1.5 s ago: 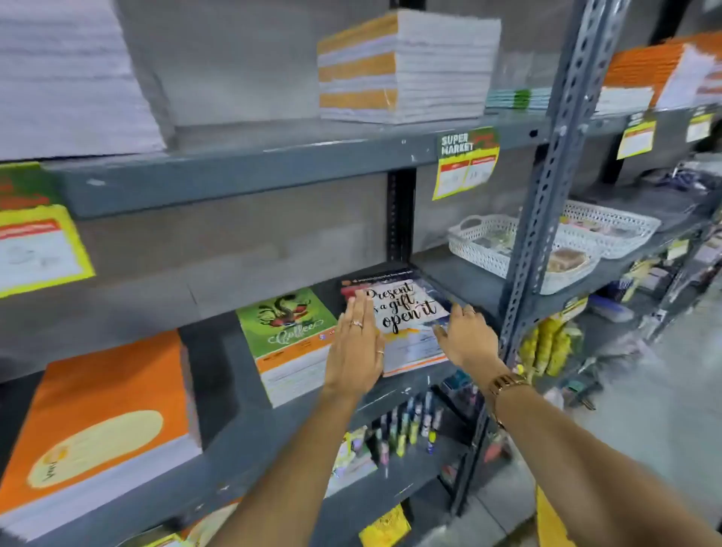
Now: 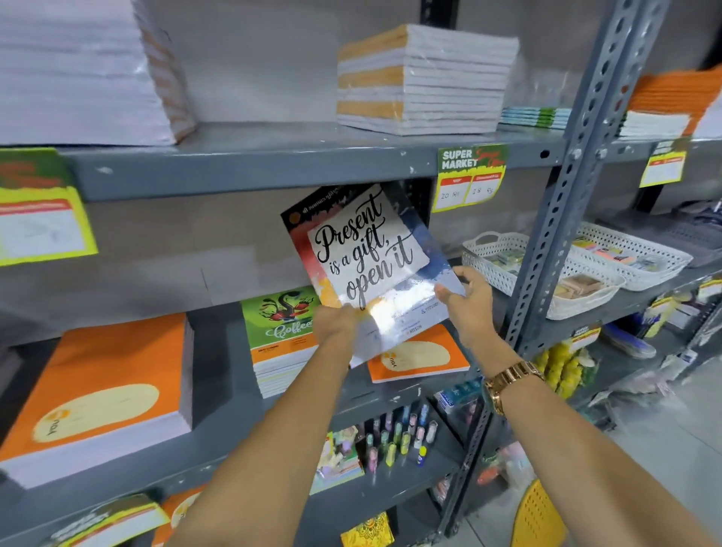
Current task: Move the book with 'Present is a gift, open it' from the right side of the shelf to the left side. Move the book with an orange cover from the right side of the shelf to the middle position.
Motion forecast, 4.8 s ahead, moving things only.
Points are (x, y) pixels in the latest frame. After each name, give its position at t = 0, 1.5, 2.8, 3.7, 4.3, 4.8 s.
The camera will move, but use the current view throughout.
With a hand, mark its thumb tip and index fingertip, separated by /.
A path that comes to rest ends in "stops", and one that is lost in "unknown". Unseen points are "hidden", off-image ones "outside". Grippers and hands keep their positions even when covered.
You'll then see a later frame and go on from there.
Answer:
'Present is a gift' book: (370, 265) outside stops
orange notebook: (417, 352) (417, 352) (417, 352) (402, 326) (312, 289) (133, 334)
left hand: (345, 306)/(339, 312) outside (279, 328)/(284, 310) (381, 363)/(380, 360) (276, 334)/(278, 332) (70, 395)/(76, 397)
right hand: (437, 287)/(442, 279) outside (379, 343)/(390, 337) (449, 349)/(461, 345) (357, 319)/(376, 312) (174, 365)/(205, 354)

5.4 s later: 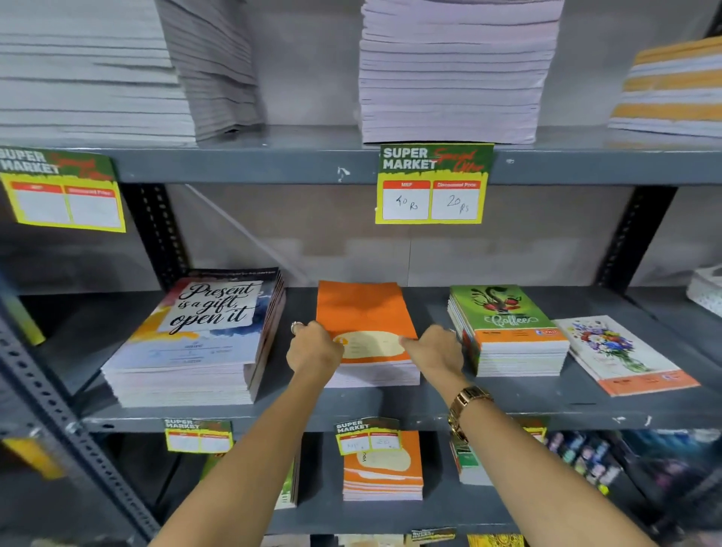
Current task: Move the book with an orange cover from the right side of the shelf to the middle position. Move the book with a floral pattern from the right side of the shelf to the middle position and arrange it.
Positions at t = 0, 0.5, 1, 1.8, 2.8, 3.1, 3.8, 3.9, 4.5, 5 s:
floral notebook: (620, 352) (620, 352) (620, 352) (626, 343) (499, 310) (494, 310) (477, 312) stops
floral notebook: hidden hidden hidden hidden (628, 352) (628, 352) (628, 352) (626, 350) (627, 350) (667, 301)
left hand: (333, 345)/(319, 340) (461, 325)/(460, 312) (585, 360)/(589, 359) (644, 412)/(594, 374) (493, 410)/(482, 378) (511, 414)/(498, 381) (593, 411)/(584, 378) (600, 410)/(588, 376) (606, 412)/(591, 375) (574, 415)/(565, 381)
right hand: (400, 335)/(421, 340) (548, 335)/(547, 322) (676, 378)/(692, 372) (708, 361)/(719, 365) (555, 324)/(558, 335) (555, 323)/(571, 331) (668, 376)/(680, 388) (663, 377)/(673, 388) (656, 379)/(693, 382) (706, 327)/outside

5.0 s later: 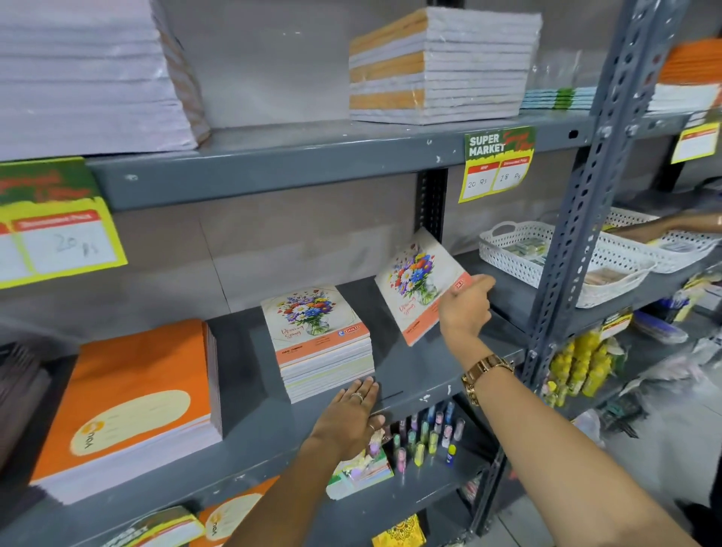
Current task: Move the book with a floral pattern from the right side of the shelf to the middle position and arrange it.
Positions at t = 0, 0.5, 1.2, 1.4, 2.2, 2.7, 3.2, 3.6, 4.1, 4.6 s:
floral notebook: (421, 283) (342, 296) (306, 316) (308, 317) stops
left hand: (382, 412)/(376, 377) (326, 434)/(322, 394) (298, 417)/(297, 415) (283, 378)/(280, 392) (268, 317)/(261, 306) (272, 298)/(269, 303) (269, 305)/(264, 297) (269, 302)/(267, 304) (270, 304)/(264, 297) (269, 301)/(266, 298)
right hand: (461, 295)/(473, 283) (380, 315)/(395, 307) (333, 325)/(362, 333) (347, 318)/(367, 327) (369, 324)/(363, 327) (355, 308)/(350, 315) (353, 316)/(349, 311) (350, 312)/(343, 308) (370, 315)/(351, 329) (376, 318)/(351, 330)

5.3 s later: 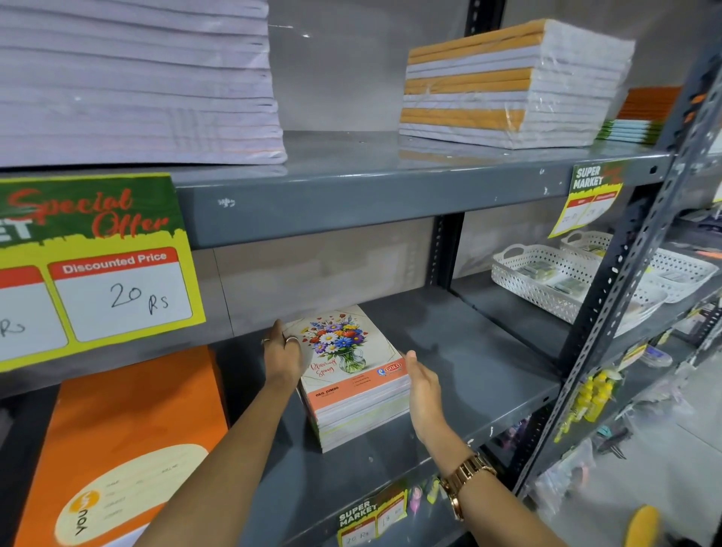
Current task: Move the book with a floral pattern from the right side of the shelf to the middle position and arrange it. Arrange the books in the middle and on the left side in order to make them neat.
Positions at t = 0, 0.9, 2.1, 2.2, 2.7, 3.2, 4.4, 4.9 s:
left hand: (293, 332)/(286, 323) (266, 370)/(243, 346) (97, 531)/(99, 532) outside/(116, 479) (90, 533)/(112, 500) outside/(113, 477) outside outside
right hand: (407, 353)/(387, 369) (396, 357)/(415, 334) (159, 513)/(179, 447) (150, 519)/(177, 448) (162, 508)/(175, 445) (163, 509)/(176, 444) outside outside

